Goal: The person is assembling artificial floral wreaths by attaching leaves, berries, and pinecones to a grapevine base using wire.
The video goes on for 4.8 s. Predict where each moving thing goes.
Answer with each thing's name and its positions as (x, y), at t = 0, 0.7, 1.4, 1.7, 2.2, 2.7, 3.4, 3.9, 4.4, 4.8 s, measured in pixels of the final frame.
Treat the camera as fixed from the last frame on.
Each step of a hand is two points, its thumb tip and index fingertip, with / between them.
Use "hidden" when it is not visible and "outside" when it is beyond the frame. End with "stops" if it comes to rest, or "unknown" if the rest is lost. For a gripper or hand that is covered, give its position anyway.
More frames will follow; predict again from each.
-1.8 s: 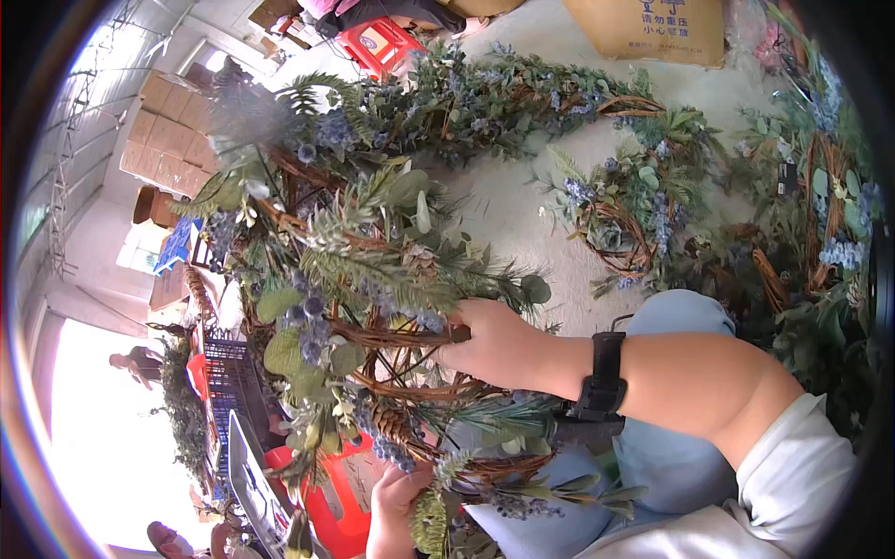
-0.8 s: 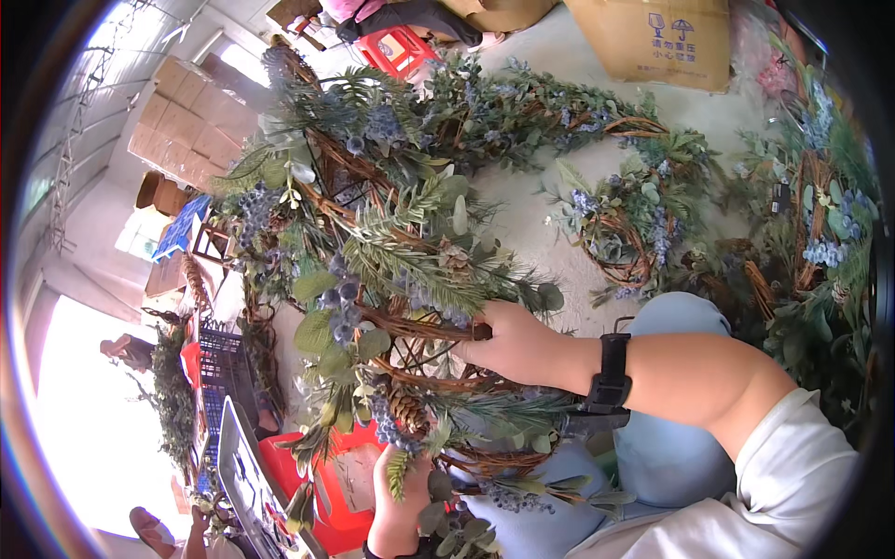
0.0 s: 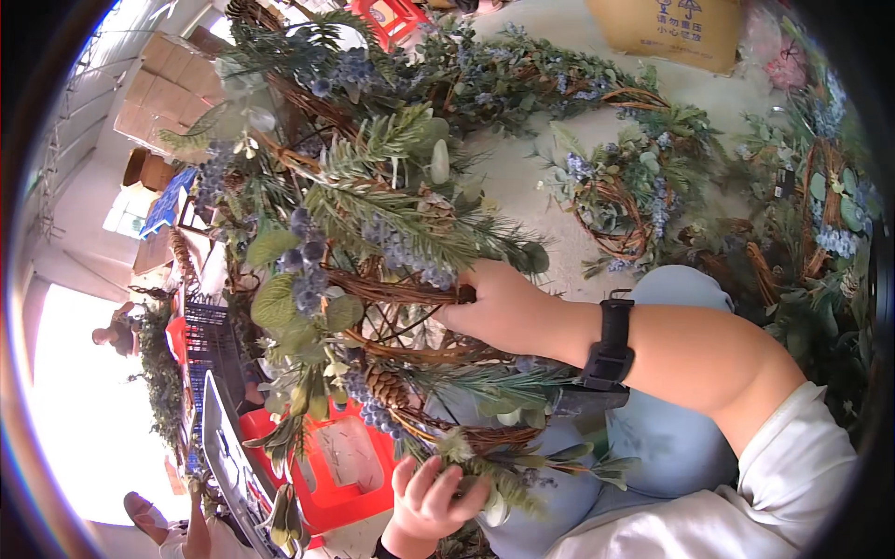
cone-shaped grapevine tree with greenery, blue berries and pinecones: (366, 252) (365, 238) (325, 240) (306, 269) (324, 284) (343, 312) (305, 329) (288, 342) (306, 325) (355, 229)
left hand: (474, 484)/(484, 475) (494, 455)/(486, 441) (469, 483)/(461, 460) (398, 511)/(394, 477) (350, 412)/(322, 378) (325, 399)/(301, 364) (324, 428)/(294, 396) (337, 448)/(312, 422) (335, 425)/(328, 393) (385, 411)/(380, 372)
right hand: (439, 315)/(437, 296) (428, 331)/(419, 299) (434, 417)/(404, 341) (412, 465)/(379, 430) (408, 453)/(394, 438) (494, 360)/(490, 352) (488, 385)/(490, 373) (446, 375)/(450, 367) (526, 296)/(528, 287) (456, 246)/(456, 228)

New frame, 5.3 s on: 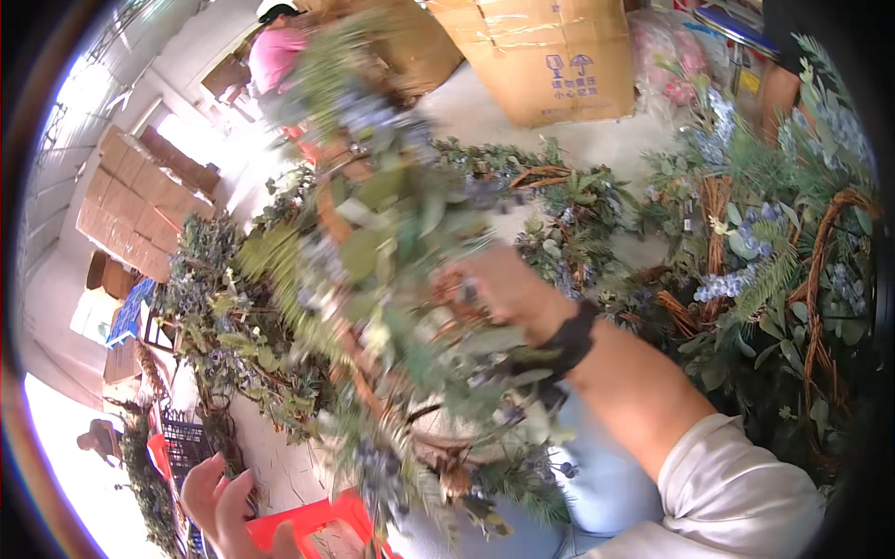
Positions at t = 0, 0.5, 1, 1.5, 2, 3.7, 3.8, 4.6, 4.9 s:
cone-shaped grapevine tree with greenery, blue berries and pinecones: (399, 286) (513, 227) (292, 335) (350, 385) (387, 388) (364, 393) stops
left hand: (286, 525)/(249, 480) (347, 535)/(330, 508) (326, 439)/(300, 409) (400, 429)/(371, 410) (381, 493)/(372, 477) outside outside outside outside
right hand: (441, 270)/(440, 271) (573, 238)/(571, 241) (428, 425)/(413, 399) (469, 426)/(463, 390) (467, 432)/(459, 405) (475, 442)/(466, 418) (474, 442)/(465, 418) (476, 454)/(463, 428) (469, 465)/(455, 437)

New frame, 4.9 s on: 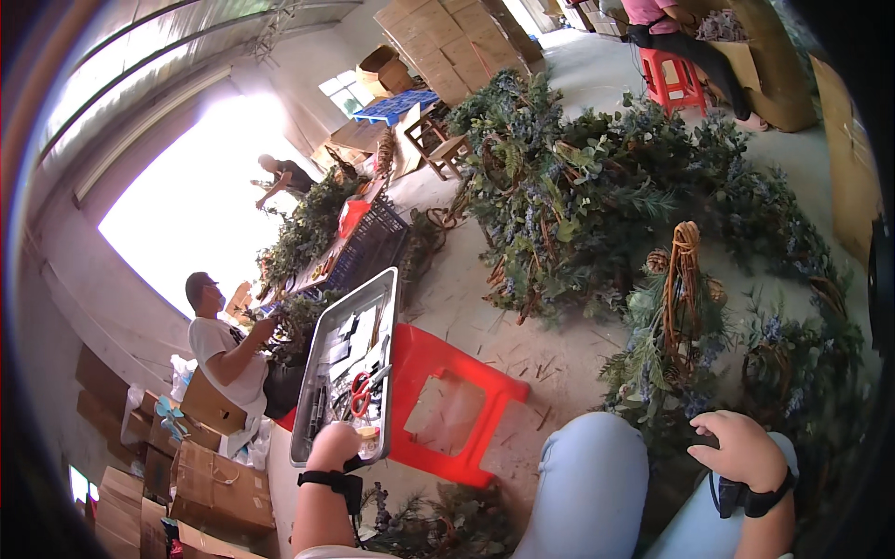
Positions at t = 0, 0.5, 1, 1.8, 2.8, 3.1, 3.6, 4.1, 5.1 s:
small black hang tag with string: hidden (630, 493) (670, 439) (662, 424) (688, 443) (690, 427) (699, 415) (674, 416) (689, 437)
left hand: (357, 438)/(353, 441) (670, 445)/(660, 442) (662, 384)/(671, 390) (639, 404)/(640, 403) (682, 419)/(690, 423) (676, 424)/(692, 419) (681, 423)/(688, 412) (665, 409)/(665, 403) (678, 428)/(681, 423)
right hand: (694, 453)/(701, 425) (678, 447)/(675, 421) (718, 433)/(710, 444) (689, 431)/(691, 444) (701, 430)/(706, 431) (690, 434)/(698, 430) (689, 435)/(700, 431) (692, 428)/(710, 406) (704, 412)/(697, 420)

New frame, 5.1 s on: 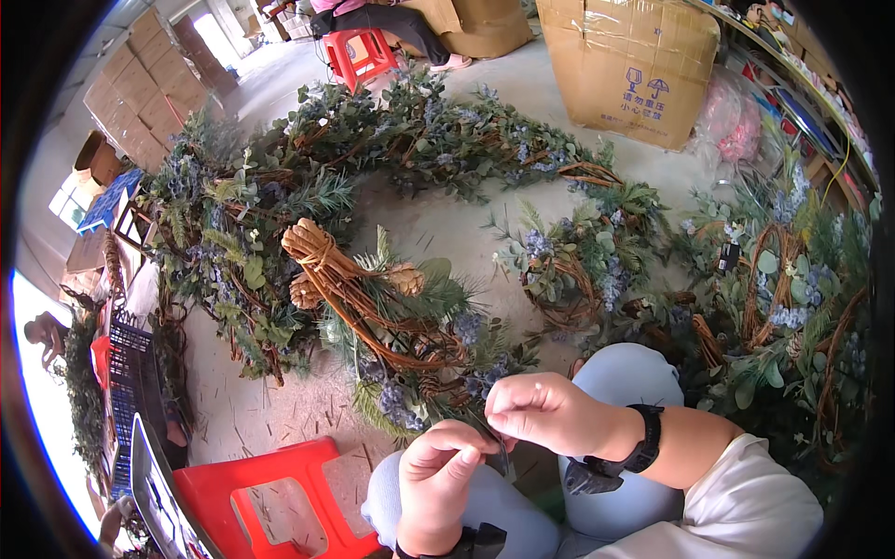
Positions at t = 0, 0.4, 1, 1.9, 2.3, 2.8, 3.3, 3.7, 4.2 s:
cone-shaped grapevine tree with greenery, blue berries and pinecones: (399, 333) (399, 333) (399, 333) (385, 322) (398, 332) (419, 316) (383, 339) stops
small black hang tag with string: (498, 454) (506, 441) hidden hidden hidden hidden (465, 424) hidden hidden
left hand: (474, 456)/(474, 448) (482, 446)/(484, 441) (475, 370)/(471, 362) (447, 338)/(409, 333) (452, 339)/(442, 337) (465, 343)/(459, 343) (435, 366)/(442, 364) (438, 367)/(445, 372) (442, 366)/(450, 366)
right hand: (496, 417)/(494, 427) (514, 396)/(495, 409) (492, 373)/(492, 371) (457, 308)/(460, 315) (470, 324)/(473, 326) (509, 343)/(518, 347) (457, 394)/(459, 409) (472, 376)/(474, 376) (458, 370)/(458, 372)

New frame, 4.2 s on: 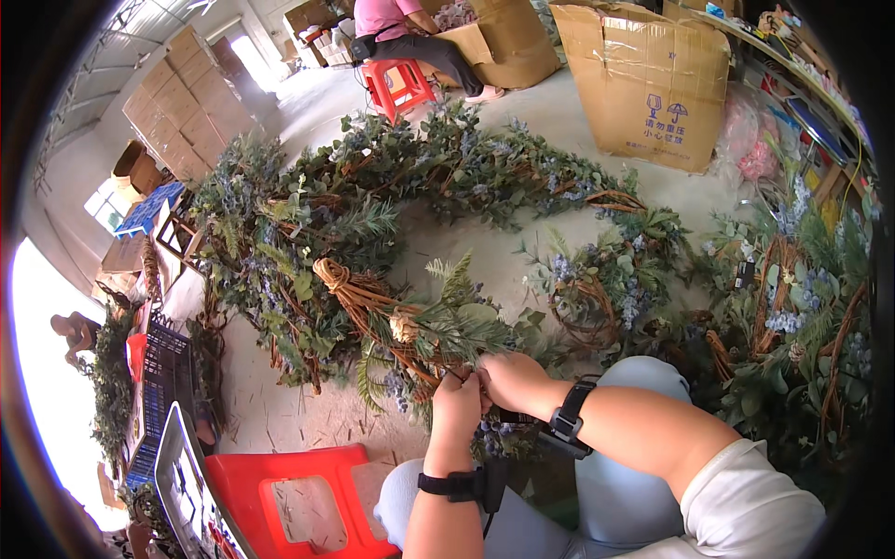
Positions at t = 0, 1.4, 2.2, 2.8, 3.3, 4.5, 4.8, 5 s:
cone-shaped grapevine tree with greenery, blue berries and pinecones: (420, 347) (443, 329) (447, 324) (453, 319) (462, 316) (456, 320) stops
left hand: (473, 372)/(480, 373) (490, 357)/(492, 359) (494, 354)/(497, 357) (500, 357)/(502, 360) (502, 354)/(506, 360) (502, 362)/(506, 364) stops
right hand: (487, 377)/(487, 379) (499, 351)/(498, 354) (502, 353)/(498, 351) (503, 354)/(503, 352) (508, 349)/(508, 350) (512, 353)/(510, 355) stops

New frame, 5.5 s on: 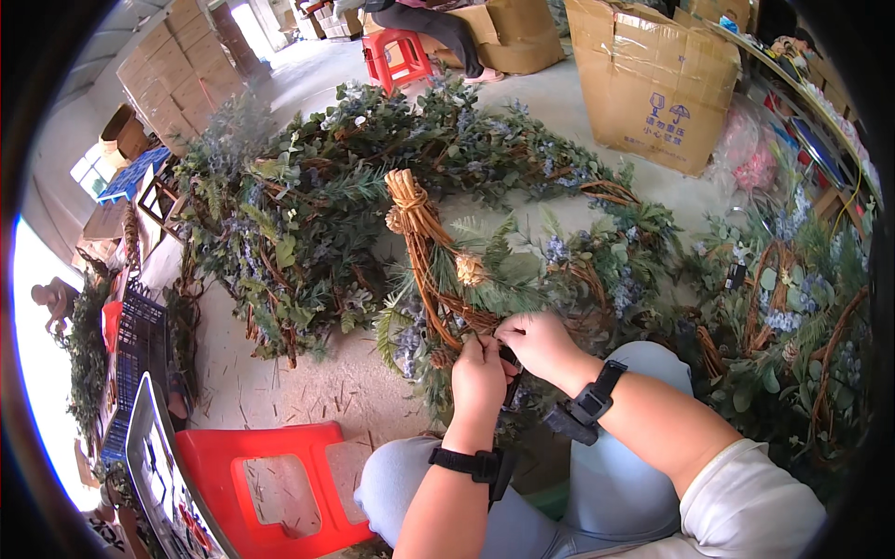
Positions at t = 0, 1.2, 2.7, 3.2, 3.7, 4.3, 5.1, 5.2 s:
cone-shaped grapevine tree with greenery, blue berries and pinecones: (447, 296) (440, 294) (430, 298) (569, 209) (585, 260) (589, 203) stops
small black hang tag with string: (510, 375) (510, 370) hidden (587, 337) (679, 292) hidden hidden hidden
left hand: (493, 343)/(497, 346) (489, 339)/(494, 343) (497, 342)/(477, 327) (485, 376)/(489, 361) (392, 353)/(389, 340) (424, 343)/(421, 327) (293, 278)/(287, 279) (290, 281)/(287, 283)
right hand: (502, 334)/(499, 336) (499, 333)/(498, 338) (491, 330)/(485, 309) (596, 230)/(589, 247) (696, 236)/(692, 238) (637, 210)/(641, 198) (517, 434)/(513, 415) (517, 436)/(513, 416)

